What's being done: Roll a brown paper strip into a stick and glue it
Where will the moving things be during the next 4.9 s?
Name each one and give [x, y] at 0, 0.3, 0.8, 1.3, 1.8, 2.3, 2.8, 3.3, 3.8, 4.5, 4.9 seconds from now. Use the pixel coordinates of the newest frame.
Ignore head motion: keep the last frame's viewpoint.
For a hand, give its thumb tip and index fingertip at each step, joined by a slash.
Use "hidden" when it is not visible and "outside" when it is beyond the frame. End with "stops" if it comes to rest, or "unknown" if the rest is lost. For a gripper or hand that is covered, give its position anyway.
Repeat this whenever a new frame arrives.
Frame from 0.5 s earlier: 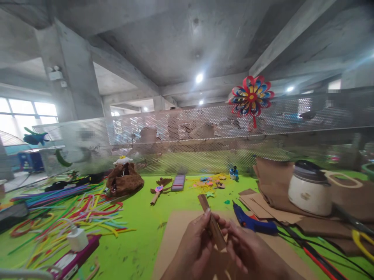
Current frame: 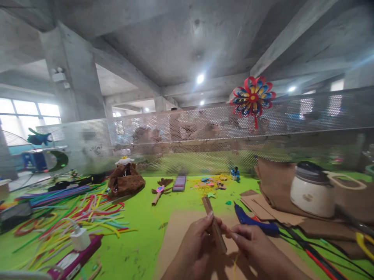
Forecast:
rolled brown paper stick: [214, 225] [215, 225] [210, 223] [215, 227] [216, 227] [216, 223] [217, 226] [217, 229] [218, 232] [218, 234] [219, 235]
blue hot glue gun: [251, 222] [251, 222] [251, 222] [251, 222] [249, 223] [256, 208] [252, 230] [250, 225] [249, 225] [250, 228] [250, 229]
thin yellow string: [236, 257] [232, 256] [224, 253] outside outside outside outside outside outside outside outside
left hand: [212, 212]/[221, 224] [214, 214]/[220, 223] [209, 211]/[212, 217] [215, 217]/[218, 224] [215, 217]/[222, 226] [214, 216]/[221, 226] unknown
right hand: [227, 234]/[226, 242] [229, 234]/[227, 244] [229, 269]/outside [254, 217]/[252, 222] [267, 231]/[251, 219] [259, 224]/[253, 216] [259, 243]/[257, 259] [254, 236]/[262, 258] [252, 235]/[261, 257] [253, 238]/[267, 261] [253, 238]/[268, 263]

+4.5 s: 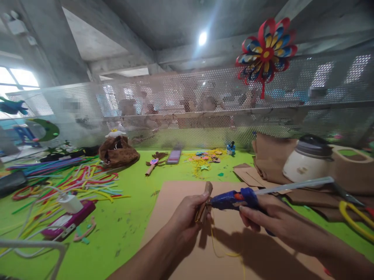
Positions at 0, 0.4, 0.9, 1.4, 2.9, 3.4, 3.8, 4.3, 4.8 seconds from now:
blue hot glue gun: [237, 201] [237, 202] [237, 203] [237, 204] [236, 209] [238, 204] [238, 202] [236, 210] [236, 208]
left hand: [208, 195]/[211, 201] [210, 195]/[212, 202] [210, 198]/[212, 203] [210, 198]/[212, 204] [212, 198]/[215, 207] [211, 198]/[215, 206] [211, 199]/[213, 207] [212, 198]/[217, 207] [212, 198]/[217, 206]
right hand: [239, 208]/[249, 226] [238, 209]/[250, 229] [238, 212]/[250, 231] [238, 212]/[250, 232] [238, 214]/[252, 234] [241, 211]/[257, 235] [238, 209]/[253, 231] [238, 215]/[253, 235] [237, 214]/[253, 236]

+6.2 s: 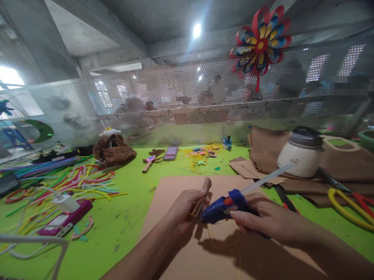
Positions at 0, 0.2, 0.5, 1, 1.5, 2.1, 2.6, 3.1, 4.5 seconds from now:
rolled brown paper stick: [201, 198] [199, 196] [197, 193] [196, 191] [197, 190] [198, 196] [196, 197] [193, 192] [199, 190]
blue hot glue gun: [228, 207] [237, 193] [237, 179] [228, 179] [230, 184] stops
thin yellow string: [220, 247] [222, 244] [222, 238] [221, 236] [210, 226] hidden hidden hidden hidden
left hand: [208, 191]/[208, 202] [205, 189]/[206, 198] [201, 185]/[203, 193] [200, 182]/[203, 190] [200, 183]/[203, 190] [200, 188]/[201, 193] [196, 186]/[197, 193] [195, 182]/[195, 190] [206, 193]/[202, 194]
right hand: [231, 214]/[250, 234] [240, 200]/[252, 221] [238, 185]/[242, 202] [238, 184]/[230, 178] [194, 203]/[203, 211] [199, 203]/[204, 213] [200, 212]/[201, 214] [196, 202]/[199, 207] [197, 204]/[209, 211]

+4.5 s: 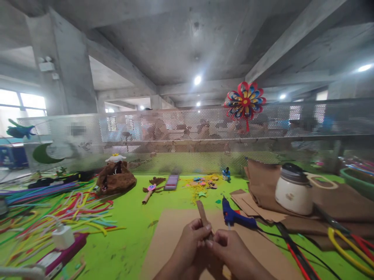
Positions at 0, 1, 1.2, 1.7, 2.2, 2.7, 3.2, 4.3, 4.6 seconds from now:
rolled brown paper stick: [205, 223] [204, 227] [202, 227] [205, 226] [203, 231] [203, 233] [204, 235] [205, 239] [204, 243]
thin yellow string: hidden [204, 242] [203, 241] [213, 254] [212, 262] [208, 256] [224, 258] hidden hidden
left hand: [212, 227]/[208, 228] [205, 217]/[206, 224] unknown
right hand: [204, 240]/[215, 250] [204, 238]/[213, 257] [205, 235]/[210, 253] [205, 231]/[215, 253] [202, 236]/[213, 259] [206, 236]/[212, 258] [225, 212]/[230, 231] [214, 224]/[217, 239] [218, 222]/[223, 242]

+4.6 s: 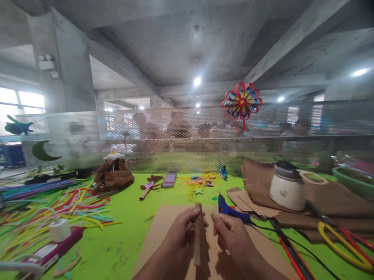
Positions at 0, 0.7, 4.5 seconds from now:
rolled brown paper stick: [198, 235] [200, 234] [212, 239]
left hand: [199, 210]/[202, 214] [202, 212]/[206, 221] [220, 236]/[222, 236]
right hand: [212, 214]/[216, 233] [211, 222]/[204, 235] [214, 212]/[218, 221]

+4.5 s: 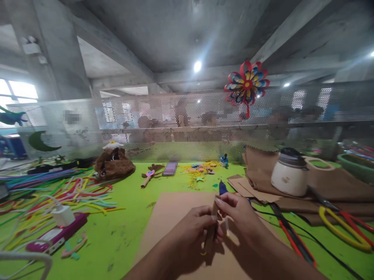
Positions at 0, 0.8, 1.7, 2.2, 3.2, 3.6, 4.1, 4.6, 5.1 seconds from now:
rolled brown paper stick: [212, 224] [223, 202] [222, 203] [215, 207] [203, 202] [208, 208] [202, 200] [204, 204] [207, 207]
thin yellow string: [203, 253] hidden [201, 230] [205, 240] hidden hidden hidden hidden hidden
left hand: [220, 221]/[222, 221] [202, 208]/[203, 198] [221, 204]/[223, 205] [222, 202]/[226, 207] [210, 199]/[212, 196] [215, 203]/[220, 202] [208, 199]/[211, 194] [208, 196]/[214, 195] [210, 199]/[219, 204]
right hand: [214, 199]/[218, 207] [230, 183]/[230, 190] [227, 184]/[228, 192] [224, 182]/[222, 196] [221, 188]/[218, 188] [212, 210]/[209, 212] [231, 185]/[227, 194] [237, 184]/[234, 178] [221, 200]/[215, 180]

